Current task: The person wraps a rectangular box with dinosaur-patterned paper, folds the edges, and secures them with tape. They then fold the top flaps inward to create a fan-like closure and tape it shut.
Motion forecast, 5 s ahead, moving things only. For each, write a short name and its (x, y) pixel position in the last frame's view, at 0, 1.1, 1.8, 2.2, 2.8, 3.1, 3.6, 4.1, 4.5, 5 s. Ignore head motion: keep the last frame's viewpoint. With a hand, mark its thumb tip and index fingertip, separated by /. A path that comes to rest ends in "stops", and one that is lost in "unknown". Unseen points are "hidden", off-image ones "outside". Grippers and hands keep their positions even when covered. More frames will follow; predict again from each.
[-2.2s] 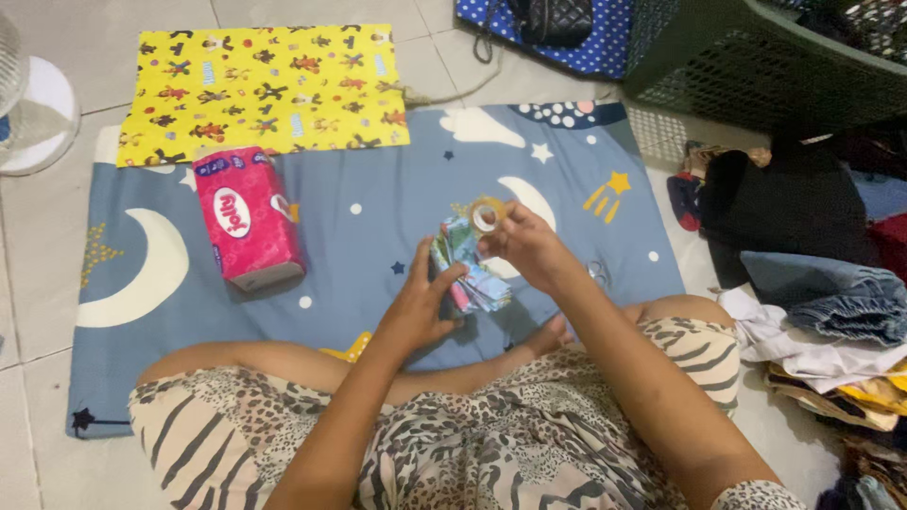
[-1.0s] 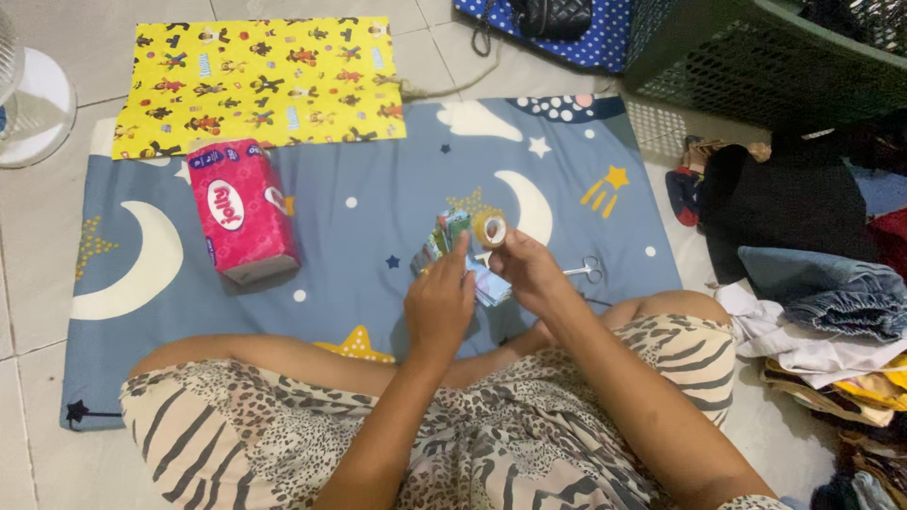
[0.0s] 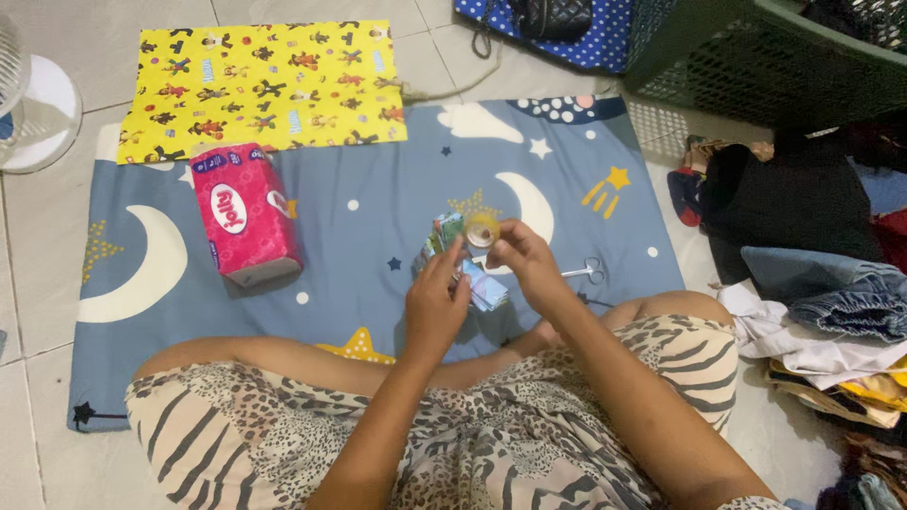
small roll of clear tape: (480, 231) (457, 260) (457, 257) (456, 259) (460, 264) (462, 263) (456, 265) stops
left hand: (466, 280)/(458, 237) (459, 259)/(452, 245) (477, 272)/(453, 244) (475, 272)/(452, 248) (480, 283)/(453, 258) (477, 281)/(453, 252) (464, 263)/(454, 250) (470, 264)/(452, 253) (458, 258)/(453, 257) (456, 259)/(449, 258)
right hand: (494, 245)/(488, 236) (472, 278)/(467, 269) (471, 272)/(466, 267) (475, 275)/(465, 270) (470, 271)/(472, 278) (477, 269)/(472, 277) (476, 279)/(471, 276) (473, 274)/(465, 268) stops

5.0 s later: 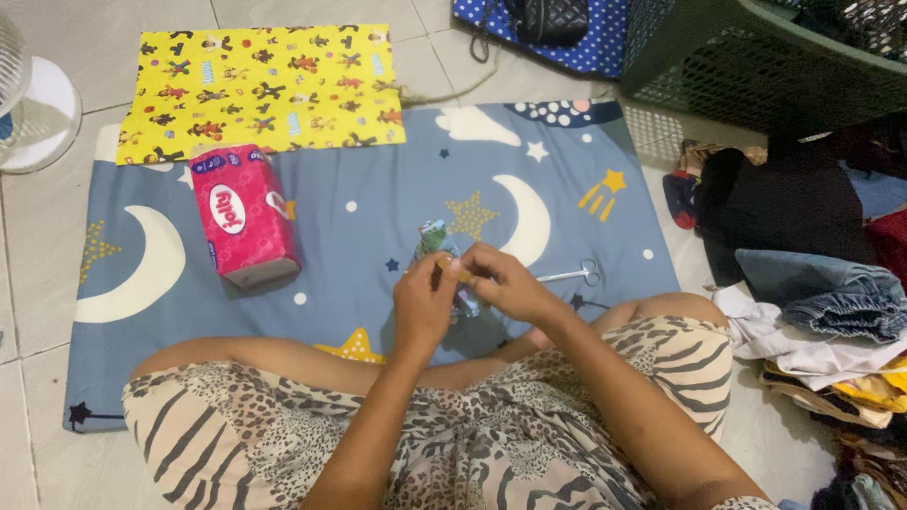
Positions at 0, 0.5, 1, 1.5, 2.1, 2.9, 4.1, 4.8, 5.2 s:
left hand: (456, 261)/(449, 260) (456, 261)/(448, 260) (459, 263)/(450, 262) (457, 263)/(448, 262) (460, 264)/(448, 260) (459, 264)/(452, 265) (435, 266)/(438, 254) (423, 283)/(420, 268) (423, 281)/(419, 274)
right hand: (473, 284)/(461, 272) (472, 284)/(461, 274) (480, 284)/(462, 276) (473, 281)/(460, 275) (474, 280)/(463, 277) (472, 288)/(464, 276) (459, 294)/(459, 276) (443, 296)/(447, 277) (443, 297)/(447, 277)

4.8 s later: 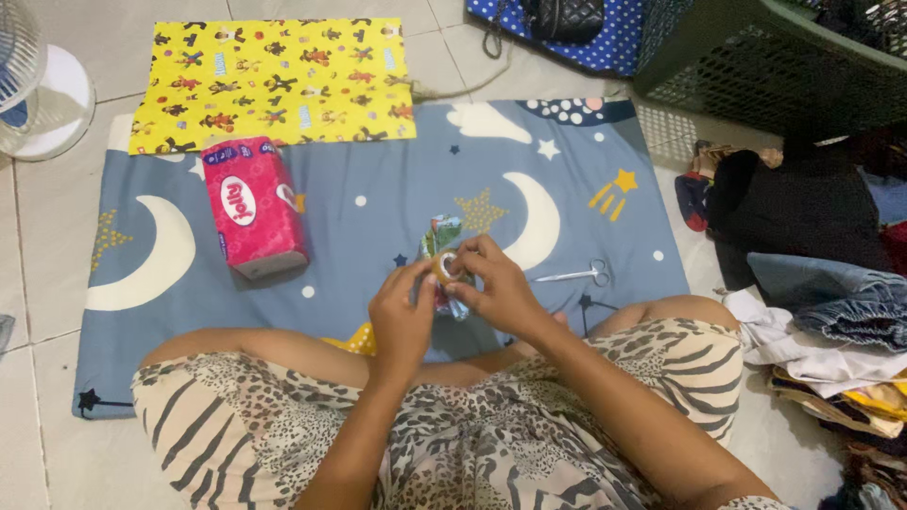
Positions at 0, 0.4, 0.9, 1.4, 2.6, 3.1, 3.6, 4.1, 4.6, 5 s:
small roll of clear tape: (448, 266) (446, 267) (444, 268) (443, 266) (429, 269) (429, 266) (433, 262) (455, 255) (473, 256) (481, 257)
left hand: (429, 277)/(427, 263) (429, 275)/(426, 269) (432, 275)/(423, 268) (429, 284)/(421, 264) (412, 278)/(408, 270) (412, 274)/(411, 269) (408, 273)/(414, 274) (424, 264)/(422, 262) (428, 265)/(429, 267) (422, 267)/(428, 270)
right hand: (449, 291)/(453, 272) (448, 292)/(453, 271) (447, 292)/(452, 273) (448, 290)/(453, 268) (432, 293)/(433, 271) (431, 288)/(433, 264) (443, 284)/(438, 266) (462, 275)/(463, 258) (471, 247)/(472, 257) (477, 248)/(485, 260)

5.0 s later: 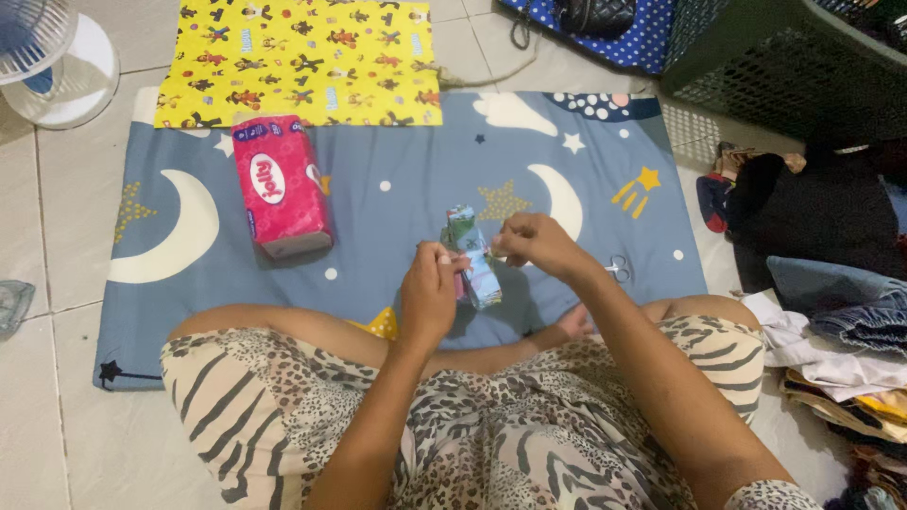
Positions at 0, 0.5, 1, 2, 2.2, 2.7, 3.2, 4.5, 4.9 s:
left hand: (442, 255)/(447, 258) (434, 254)/(443, 259) (435, 258)/(443, 264) (409, 252)/(414, 256) (424, 253)/(428, 245) (446, 258)/(439, 262) (455, 262)/(441, 257) (439, 279)/(427, 254) (479, 283)/(436, 244)
right hand: (496, 238)/(503, 251) (496, 243)/(513, 258) (488, 253)/(514, 262) (484, 256)/(513, 247) (478, 260)/(505, 256) (479, 259)/(508, 259) (479, 259)/(509, 261) (471, 258)/(500, 260) (470, 246)/(484, 261)

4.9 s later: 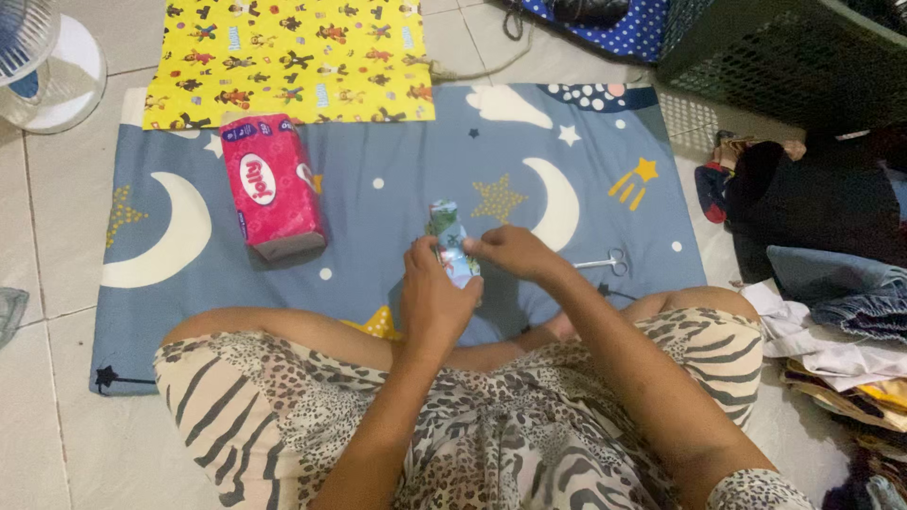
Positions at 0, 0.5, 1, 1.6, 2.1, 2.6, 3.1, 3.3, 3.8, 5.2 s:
gift box in blue dinosaur paper: (453, 248) (450, 240) (448, 231) (460, 229) (445, 230) (481, 222) stops
small roll of clear tape: hidden hidden hidden (471, 221) (471, 221) (455, 229) (476, 220) (482, 218) (473, 221) (412, 208)
small metal scissors: (602, 262) (602, 262) (602, 262) (602, 262) (602, 262) (574, 251) (602, 217) (591, 218) (542, 238) (559, 226)
left hand: (476, 280)/(431, 241) (474, 276)/(437, 257) (466, 267)/(450, 251) (455, 248)/(427, 232) (430, 256)/(407, 251) (459, 260)/(453, 229) (465, 235)/(453, 232) (470, 227)/(458, 224) (461, 217)/(446, 220) (409, 212)/(398, 216)
right hand: (466, 242)/(482, 256) (471, 253)/(483, 269) (465, 252)/(477, 270) (569, 251)/(570, 232) (588, 259)/(581, 242) (594, 252)/(592, 243) (570, 248)/(570, 239) (555, 248)/(548, 230) (530, 275)/(529, 252) (571, 249)/(570, 246)

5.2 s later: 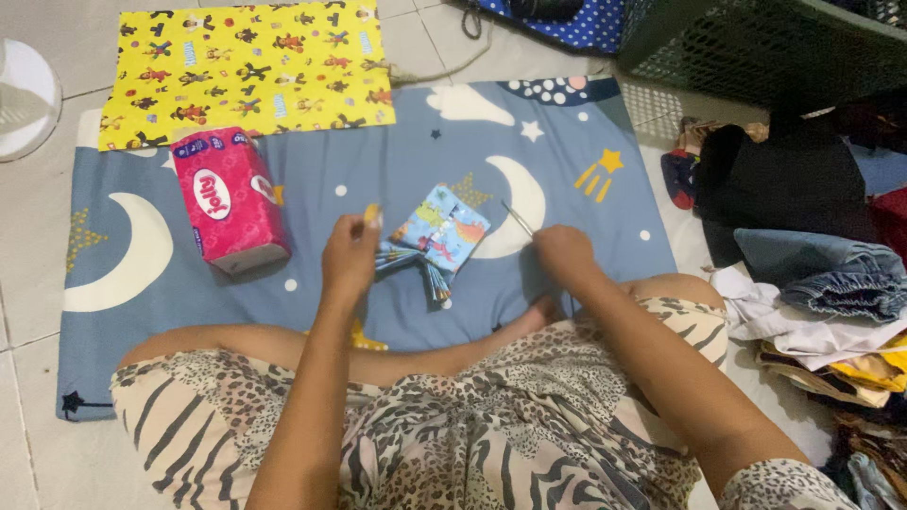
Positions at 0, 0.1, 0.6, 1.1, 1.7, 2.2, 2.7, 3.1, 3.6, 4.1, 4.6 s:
gift box in blue dinosaur paper: (438, 238) (438, 238) (434, 239) (426, 232) (441, 266) (444, 275) (449, 281) (449, 270) (455, 251) (451, 253) (457, 283)
small roll of clear tape: (373, 217) (362, 230) (349, 251) (338, 269) stops
small metal scissors: (524, 225) (523, 220) (539, 242) stops
left hand: (375, 220)/(366, 224) (364, 231)/(356, 236) (355, 258)/(350, 240) (392, 251)/(376, 216) (368, 230)/(362, 215) (383, 217)/(395, 231) (452, 226)/(457, 197) (434, 214)/(431, 198) (409, 204)/(414, 193) (431, 240)/(424, 229) (447, 266)/(444, 243)
right hand: (546, 246)/(545, 244) (534, 246)/(530, 241) (469, 260)/(436, 241) (464, 269)/(457, 219) (478, 233)/(481, 205) (473, 238)/(470, 207) (476, 242)/(471, 208) (461, 256)/(465, 203) (474, 230)/(484, 188) (484, 228)/(497, 207) (472, 224)/(472, 205)

